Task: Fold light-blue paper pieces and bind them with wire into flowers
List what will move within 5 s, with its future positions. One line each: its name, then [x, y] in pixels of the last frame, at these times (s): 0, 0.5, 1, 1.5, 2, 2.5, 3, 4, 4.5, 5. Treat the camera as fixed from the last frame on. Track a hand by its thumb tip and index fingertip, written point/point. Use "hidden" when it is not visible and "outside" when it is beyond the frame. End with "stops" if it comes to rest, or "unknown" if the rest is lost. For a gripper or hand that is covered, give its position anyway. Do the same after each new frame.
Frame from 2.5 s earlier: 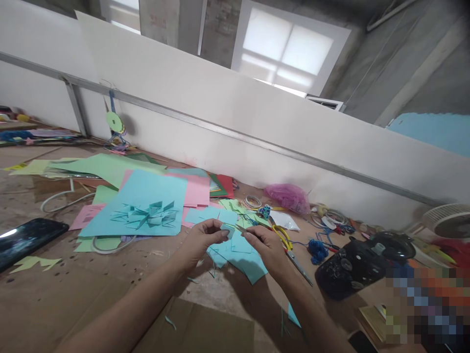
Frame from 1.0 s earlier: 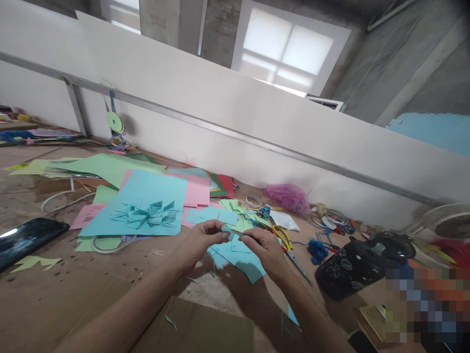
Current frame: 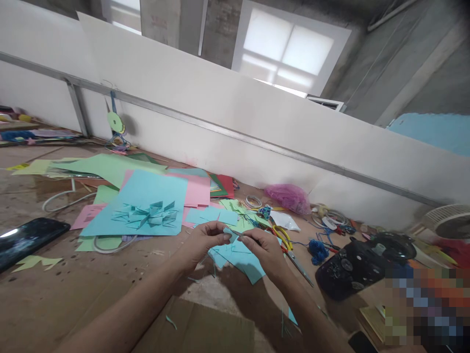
small folded light-blue paper piece: [231, 235] [232, 237] [233, 237] [233, 239] [231, 236] [238, 240] [239, 244] [229, 229] stops
small thread snips: [240, 234] [240, 236] [240, 236] [239, 236] [244, 231] [254, 224] [249, 233] [245, 228] stops
left hand: [233, 237]/[230, 234] [234, 239]/[232, 237] [234, 241]/[232, 237] [236, 243]/[233, 240] [235, 238]/[232, 235] [233, 242]/[241, 238] [241, 241]/[238, 238] [230, 229]/[225, 228] stops
right hand: [243, 237]/[240, 243] [242, 239]/[239, 245] [241, 239]/[239, 244] [241, 240]/[238, 245] [245, 232]/[241, 237] [245, 236]/[247, 234] [244, 242]/[243, 238] [246, 235]/[244, 231] [245, 236]/[244, 238] [246, 236]/[244, 238]

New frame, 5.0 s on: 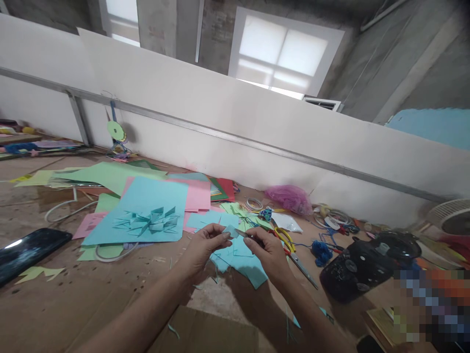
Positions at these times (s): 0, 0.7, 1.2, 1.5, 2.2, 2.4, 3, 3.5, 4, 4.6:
small folded light-blue paper piece: [231, 232] [232, 233] [233, 234] [233, 235] [234, 237] [235, 238] [238, 242] [240, 244] [238, 247] [238, 247]
left hand: [231, 234]/[226, 234] [232, 235]/[227, 235] [234, 236]/[230, 236] [233, 237]/[229, 237] [235, 239]/[231, 240] [237, 240]/[231, 241] [239, 242]/[237, 242] [240, 241]/[237, 248] [240, 245]/[236, 256] [238, 240]/[233, 255]
right hand: [247, 239]/[245, 242] [246, 240]/[244, 240] [245, 241]/[243, 241] [245, 241]/[244, 242] [244, 241]/[243, 242] [244, 241]/[243, 242] [242, 244]/[245, 246] [242, 242]/[246, 246] [241, 247]/[246, 247] [240, 245]/[246, 251]

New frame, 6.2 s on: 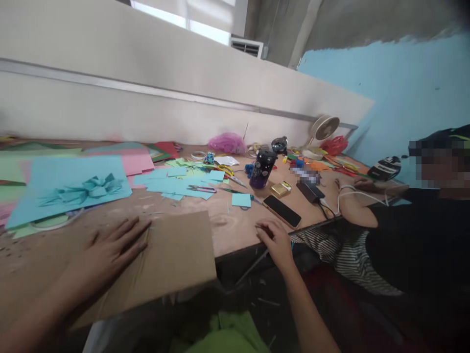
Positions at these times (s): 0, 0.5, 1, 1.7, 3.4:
left hand: [135, 246]/[152, 235] [139, 240]/[144, 222] [136, 243]/[146, 227] [125, 248]/[146, 234] [132, 241]/[138, 222]

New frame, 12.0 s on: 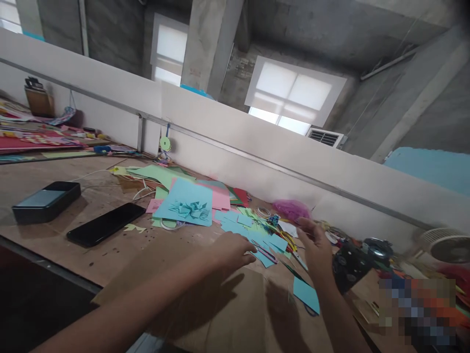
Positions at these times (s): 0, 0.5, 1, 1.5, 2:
light-blue paper sheet: hidden [246, 237] [247, 222] [243, 228] [242, 217]
left hand: [255, 259]/[258, 256] [260, 277]/[256, 277] [242, 223]/[240, 231] unknown
right hand: [300, 229]/[300, 221] [245, 238]/[242, 228] [252, 226]/[249, 225] [246, 228]/[243, 226] [251, 225]/[252, 227]

